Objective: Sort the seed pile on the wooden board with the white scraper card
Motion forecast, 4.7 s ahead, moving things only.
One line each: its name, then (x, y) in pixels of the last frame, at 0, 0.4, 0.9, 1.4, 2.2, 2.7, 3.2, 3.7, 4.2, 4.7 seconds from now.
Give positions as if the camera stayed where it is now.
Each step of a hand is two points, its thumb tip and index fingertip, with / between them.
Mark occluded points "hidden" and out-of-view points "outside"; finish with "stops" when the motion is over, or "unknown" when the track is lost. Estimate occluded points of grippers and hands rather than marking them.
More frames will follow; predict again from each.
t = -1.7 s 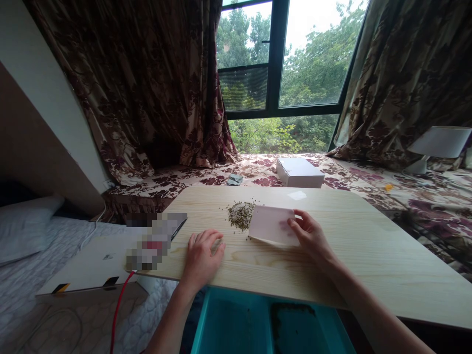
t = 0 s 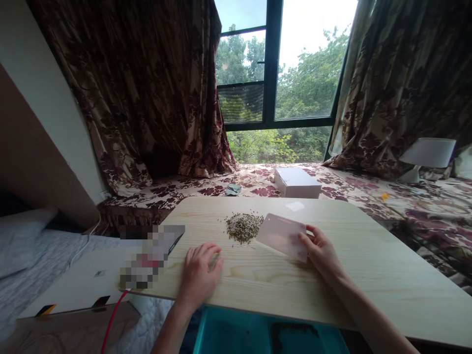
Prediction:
white translucent scraper card: (283, 237) (278, 242) (267, 268) (280, 247) (268, 245) (261, 286) (257, 251) (276, 239) (274, 232) (278, 235)
right hand: (297, 229)/(299, 226) (293, 232)/(293, 229) (280, 254)/(278, 250) (295, 241)/(295, 235) (280, 236)/(282, 233) (279, 266)/(277, 259) (269, 242)/(270, 238) (289, 231)/(291, 227) (285, 223)/(288, 221) (292, 226)/(293, 222)

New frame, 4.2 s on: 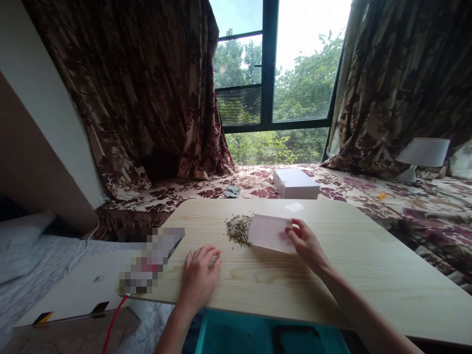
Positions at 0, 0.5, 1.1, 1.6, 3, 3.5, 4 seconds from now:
white translucent scraper card: (273, 233) (277, 236) (276, 235) (275, 235) (262, 233) (253, 241) (256, 256)
right hand: (284, 224)/(287, 222) (291, 227)/(292, 223) (289, 227)/(291, 223) (289, 227)/(291, 222) (273, 223)/(272, 220) (263, 228)/(263, 225) (262, 237)/(258, 231)

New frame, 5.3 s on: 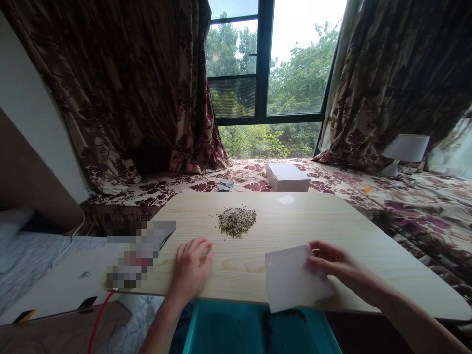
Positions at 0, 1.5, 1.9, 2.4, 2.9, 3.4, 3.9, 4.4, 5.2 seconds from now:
white translucent scraper card: (295, 278) (265, 233) (267, 232) (259, 232) (243, 239) (273, 292) (276, 230) (270, 232) (266, 240)
right hand: (309, 256)/(305, 254) (277, 224)/(278, 220) (280, 224)/(280, 220) (272, 223)/(272, 220) (251, 225)/(251, 222) (277, 257)/(271, 251) (286, 222)/(287, 219) (282, 225)/(284, 221) (277, 232)/(277, 227)

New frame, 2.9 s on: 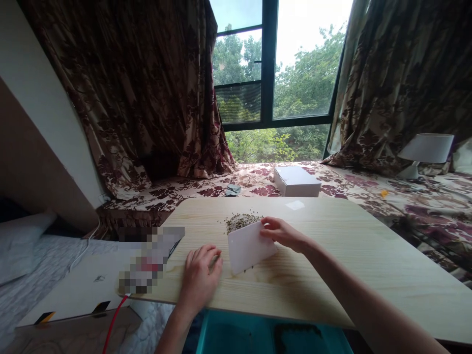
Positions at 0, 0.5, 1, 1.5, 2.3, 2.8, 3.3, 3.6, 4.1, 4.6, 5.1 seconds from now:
white translucent scraper card: (251, 247) (284, 305) (285, 238) (278, 239) (274, 248) (269, 287) (277, 237) (272, 246) (273, 251) (261, 283) (286, 233)
right hand: (259, 232)/(259, 229) (287, 267)/(281, 261) (295, 229)/(296, 225) (291, 232)/(293, 228) (286, 240)/(286, 235) (283, 266)/(282, 261) (289, 230)/(292, 227) (284, 236)/(286, 233) (286, 243)/(287, 238) (275, 270)/(274, 266) (298, 224)/(302, 221)

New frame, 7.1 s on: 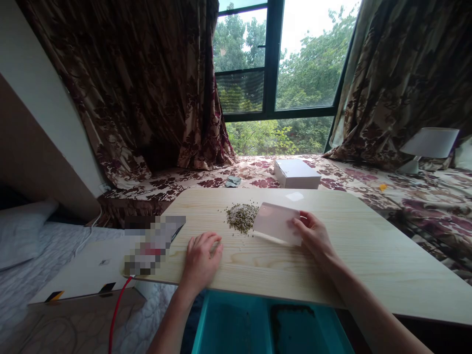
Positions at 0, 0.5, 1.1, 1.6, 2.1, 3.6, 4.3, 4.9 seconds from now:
white translucent scraper card: (278, 223) (277, 224) (274, 222) (267, 218) (267, 220) (265, 231) (285, 281) (275, 228)
right hand: (291, 217)/(293, 213) (290, 217)/(292, 213) (287, 215)/(289, 212) (277, 209)/(277, 206) (278, 209)/(277, 206) (271, 217)/(268, 213) (293, 249)/(287, 244) (289, 219)/(289, 217)

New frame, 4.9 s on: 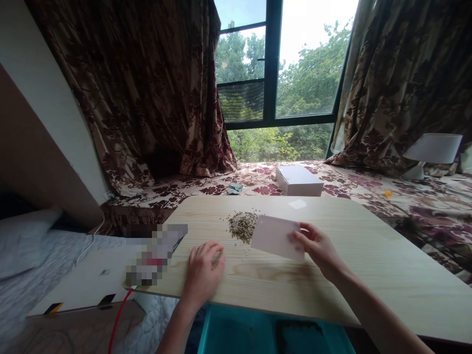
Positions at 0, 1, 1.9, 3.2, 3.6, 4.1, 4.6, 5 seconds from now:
white translucent scraper card: (278, 237) (257, 274) (287, 230) (287, 232) (282, 232) (280, 233) (277, 232) (274, 231)
right hand: (291, 228)/(292, 226) (269, 259)/(269, 255) (300, 223)/(301, 218) (301, 225)/(300, 218) (295, 224)/(296, 218) (293, 225)/(294, 219) (290, 224)/(291, 219) (284, 221)/(284, 217)

